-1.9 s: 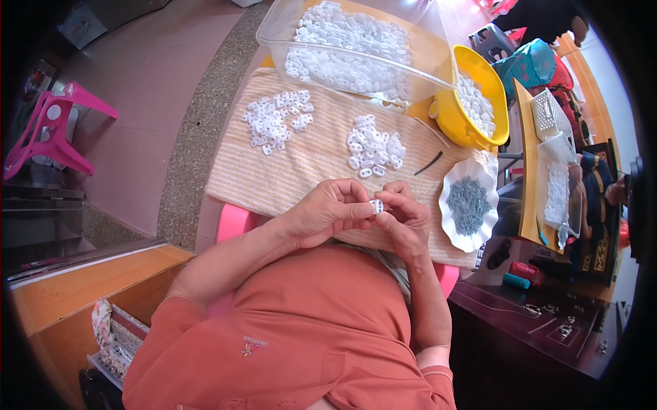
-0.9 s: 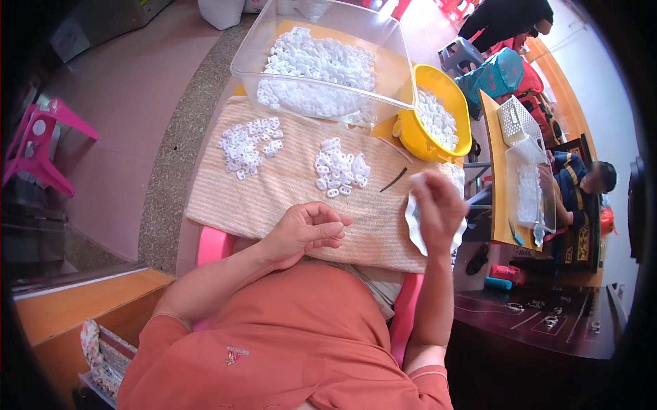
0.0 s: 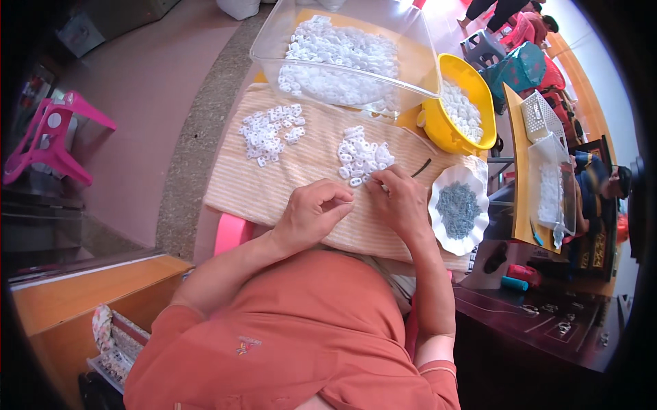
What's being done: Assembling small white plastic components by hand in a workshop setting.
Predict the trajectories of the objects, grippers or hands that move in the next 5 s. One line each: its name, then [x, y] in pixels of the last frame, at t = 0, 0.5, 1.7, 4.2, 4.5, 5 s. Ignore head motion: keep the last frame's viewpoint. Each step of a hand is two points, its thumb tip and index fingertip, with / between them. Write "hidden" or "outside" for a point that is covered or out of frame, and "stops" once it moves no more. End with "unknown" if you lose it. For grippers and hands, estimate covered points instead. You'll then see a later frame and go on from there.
small white plastic insert: hidden hidden hidden [316, 174] [323, 183] [351, 204]
left hand: [348, 206]/[348, 199] [279, 158]/[274, 150] [278, 151]/[276, 149] [315, 179]/[313, 173] [323, 187]/[322, 181] [346, 208]/[349, 201]
right hand: [376, 186]/[378, 179] [401, 207]/[405, 204] [451, 230]/[451, 230] [447, 251]/[448, 243] [447, 253]/[448, 248] [434, 240]/[439, 237]

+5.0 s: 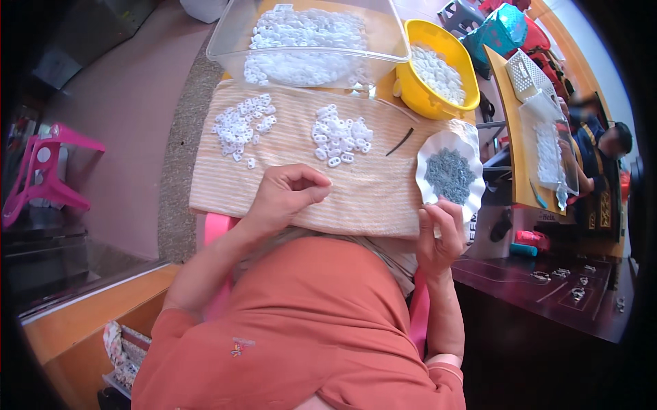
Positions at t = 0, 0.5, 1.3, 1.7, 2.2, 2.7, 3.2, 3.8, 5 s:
small white plastic insert: [330, 184] [346, 188] [348, 195] [347, 194] [348, 193] [348, 191] [347, 192] [344, 189] [342, 189]
left hand: [325, 190]/[327, 182] [340, 191]/[345, 183] [341, 195]/[348, 188] [342, 195]/[347, 187] [343, 195]/[348, 188] [343, 193]/[347, 185] [342, 196]/[347, 188] [339, 192]/[343, 184] [336, 190]/[338, 185]
right hand: [425, 212]/[430, 208] [358, 194]/[357, 188] [359, 194]/[354, 195] [359, 194]/[354, 194] [358, 196]/[354, 195] [357, 191]/[351, 193] [356, 192]/[350, 198] [359, 187]/[351, 184] [354, 175]/[350, 161]

